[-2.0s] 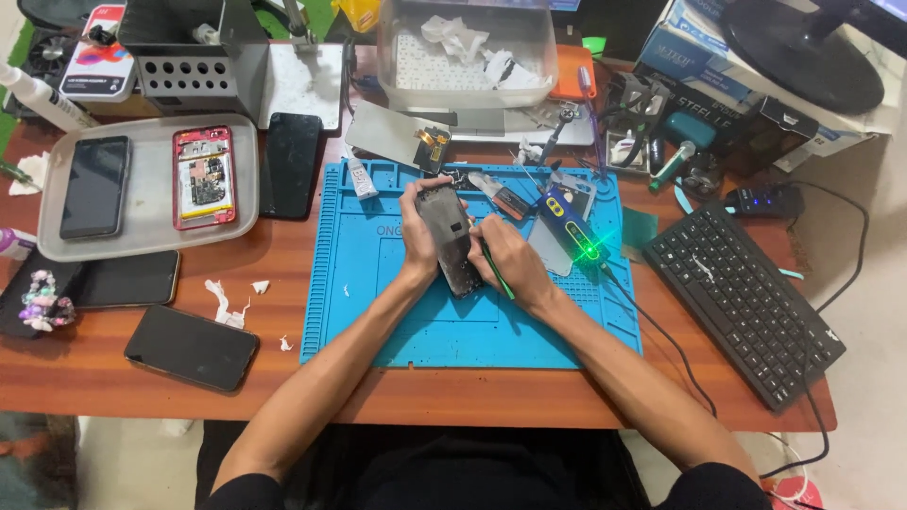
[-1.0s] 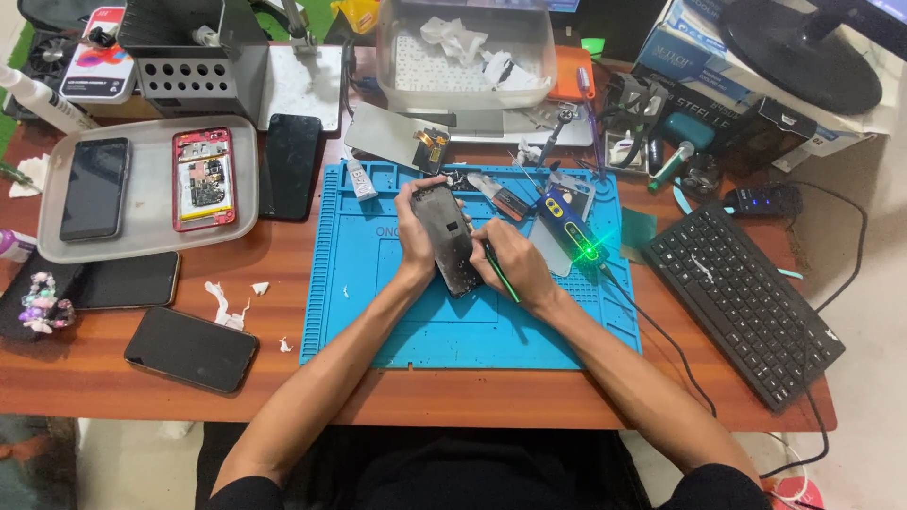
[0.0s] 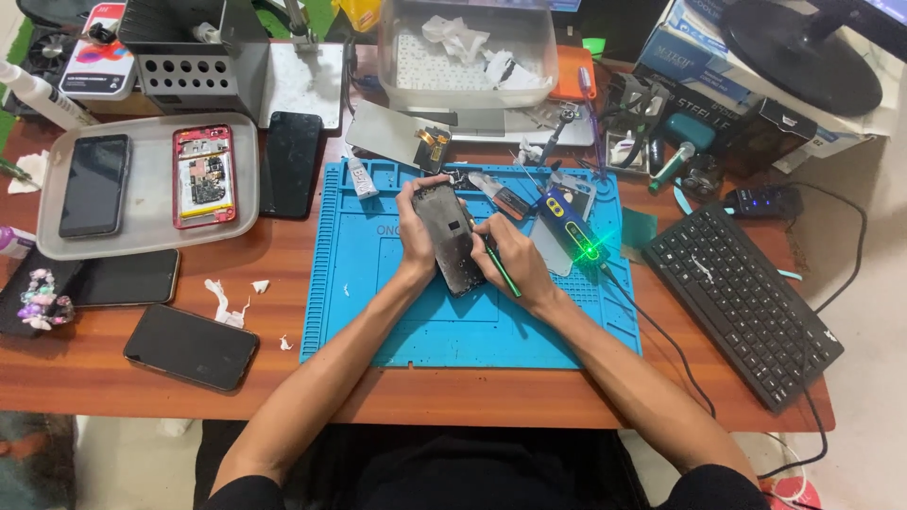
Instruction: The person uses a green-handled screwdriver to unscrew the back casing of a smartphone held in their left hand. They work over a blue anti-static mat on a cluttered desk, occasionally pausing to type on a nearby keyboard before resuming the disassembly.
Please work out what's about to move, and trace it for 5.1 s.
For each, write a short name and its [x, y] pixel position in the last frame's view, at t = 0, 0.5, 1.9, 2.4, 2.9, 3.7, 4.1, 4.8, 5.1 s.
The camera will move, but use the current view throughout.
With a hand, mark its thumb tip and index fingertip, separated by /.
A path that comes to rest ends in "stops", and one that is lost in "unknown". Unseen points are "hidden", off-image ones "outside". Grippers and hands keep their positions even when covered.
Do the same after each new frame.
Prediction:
dark gray smartphone chassis: [448, 235] [447, 236] [444, 233] [430, 226] stops
left hand: [405, 182]/[451, 175] [405, 182]/[450, 174] [398, 176]/[440, 171] [381, 168]/[422, 165] [380, 165]/[422, 165] [385, 160]/[428, 166] stops
right hand: [474, 236]/[473, 233] [471, 235]/[473, 235] [477, 237]/[478, 237] [469, 245]/[474, 245] [481, 249]/[482, 250] [472, 251]/[476, 252] [477, 250]/[478, 249] [486, 248]/[489, 249] [490, 243]/[490, 244]

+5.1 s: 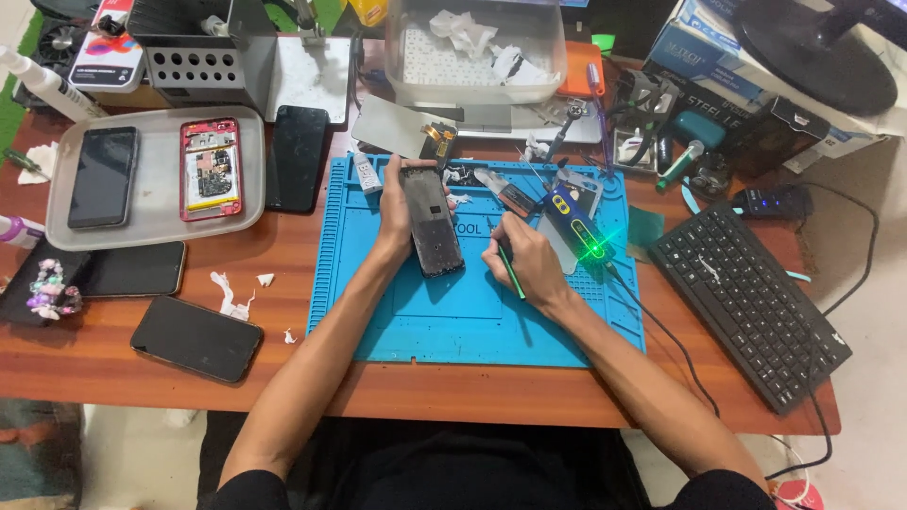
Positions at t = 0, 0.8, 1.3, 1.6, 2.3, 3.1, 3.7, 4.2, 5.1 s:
left hand: [394, 154]/[436, 161] [389, 151]/[436, 161] [399, 149]/[437, 160] [429, 159]/[437, 160] [433, 187]/[426, 148] [437, 186]/[444, 157] [438, 185]/[444, 156] [439, 188]/[445, 159] [394, 171]/[444, 163]
right hand: [495, 240]/[495, 241] [491, 241]/[492, 243] [487, 240]/[487, 242] [486, 241]/[486, 240] [486, 238]/[486, 239] [484, 238]/[484, 238] [484, 239]/[484, 238] [489, 228]/[486, 227] [469, 244]/[472, 241]

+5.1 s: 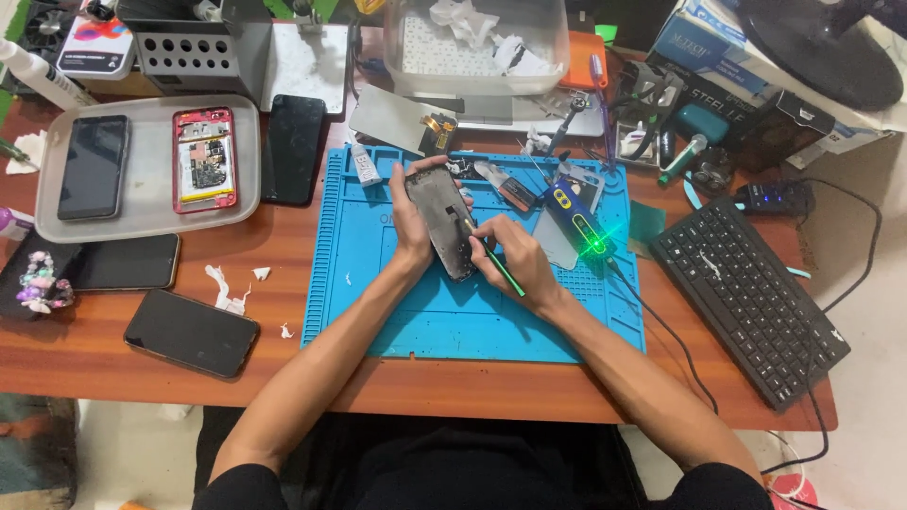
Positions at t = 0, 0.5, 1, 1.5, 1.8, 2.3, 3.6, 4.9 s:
dark gray smartphone chassis: [444, 221] [445, 222] [443, 222] [443, 222] [444, 222] [444, 223] [453, 229] [459, 235]
left hand: [393, 163]/[444, 155] [394, 165]/[444, 157] [390, 167]/[441, 156] [391, 166]/[441, 156] [392, 168]/[442, 156] [393, 168]/[443, 158] [403, 171]/[452, 163] [413, 174]/[460, 168]

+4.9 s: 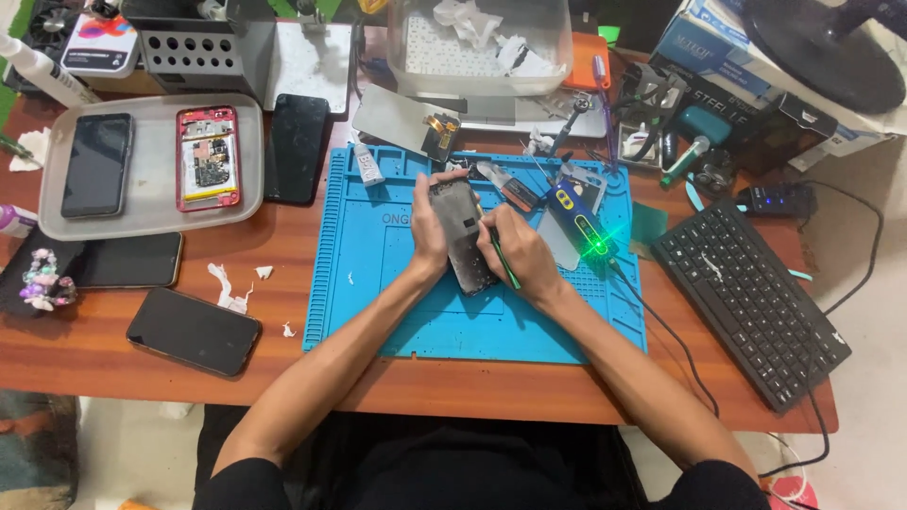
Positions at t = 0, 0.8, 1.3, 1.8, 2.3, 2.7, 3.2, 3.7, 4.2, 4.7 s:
green-handled screwdriver: [500, 255] [505, 260] [510, 265] [505, 255] [503, 258] [504, 258] [509, 269] [520, 261] stops
left hand: [418, 174]/[466, 168] [422, 176]/[471, 173] [428, 176]/[471, 173] [426, 176]/[471, 176] [426, 176]/[469, 176] [424, 174]/[470, 174] [418, 171]/[462, 168] [423, 169]/[469, 173] [424, 170]/[471, 173] [431, 174]/[478, 181]

